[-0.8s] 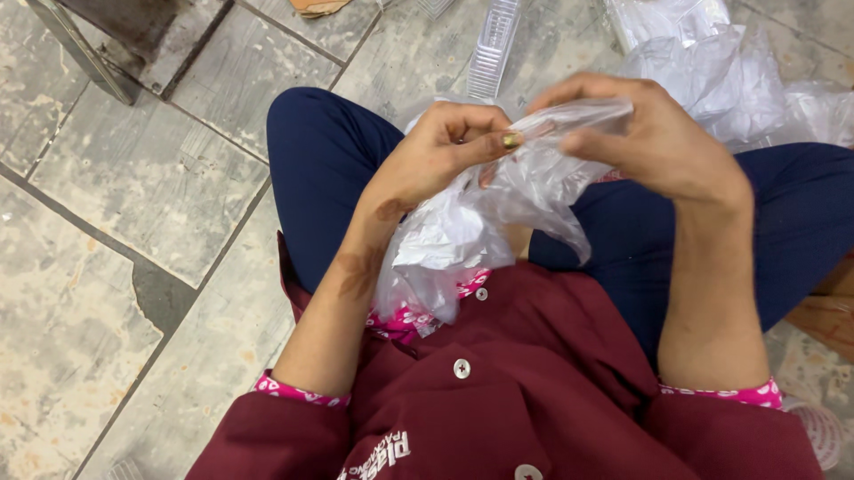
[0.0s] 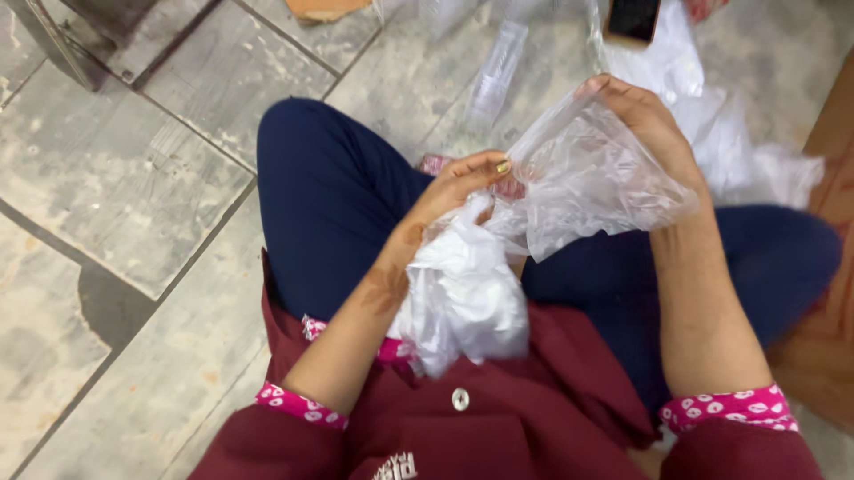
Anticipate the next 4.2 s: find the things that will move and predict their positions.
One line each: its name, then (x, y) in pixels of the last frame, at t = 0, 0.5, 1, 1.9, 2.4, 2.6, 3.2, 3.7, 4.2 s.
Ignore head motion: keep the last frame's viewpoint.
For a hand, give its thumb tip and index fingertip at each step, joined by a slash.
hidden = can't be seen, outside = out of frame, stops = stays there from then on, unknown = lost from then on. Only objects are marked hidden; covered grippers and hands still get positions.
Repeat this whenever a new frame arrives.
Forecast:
clear plastic bag: (594, 171) (553, 63) (527, 71) (502, 57) (497, 67) (488, 75) (485, 92) (491, 102) (496, 118)
bundle of white plastic bags: (460, 293) (532, 212) (512, 212) (465, 194) (467, 186) (470, 191) (467, 191) (467, 193) (503, 225)
stack of clear plastic containers: (496, 73) (496, 73) (496, 73) (496, 73) (496, 73) (496, 73) (496, 73) (496, 73) (484, 101)
left hand: (501, 171)/(515, 159) (490, 99)/(500, 96) (484, 109)/(496, 112) (458, 92)/(457, 104) (457, 97)/(453, 101) (452, 108)/(444, 117) (443, 127)/(432, 135) (443, 143)/(436, 143) (486, 174)/(491, 173)
right hand: (593, 88)/(583, 93) (529, 22)/(526, 24) (529, 39)/(521, 46) (523, 98)/(515, 90) (523, 95)/(516, 90) (524, 93)/(516, 90) (514, 97)/(505, 95) (512, 111)/(514, 101) (492, 109)/(492, 55)

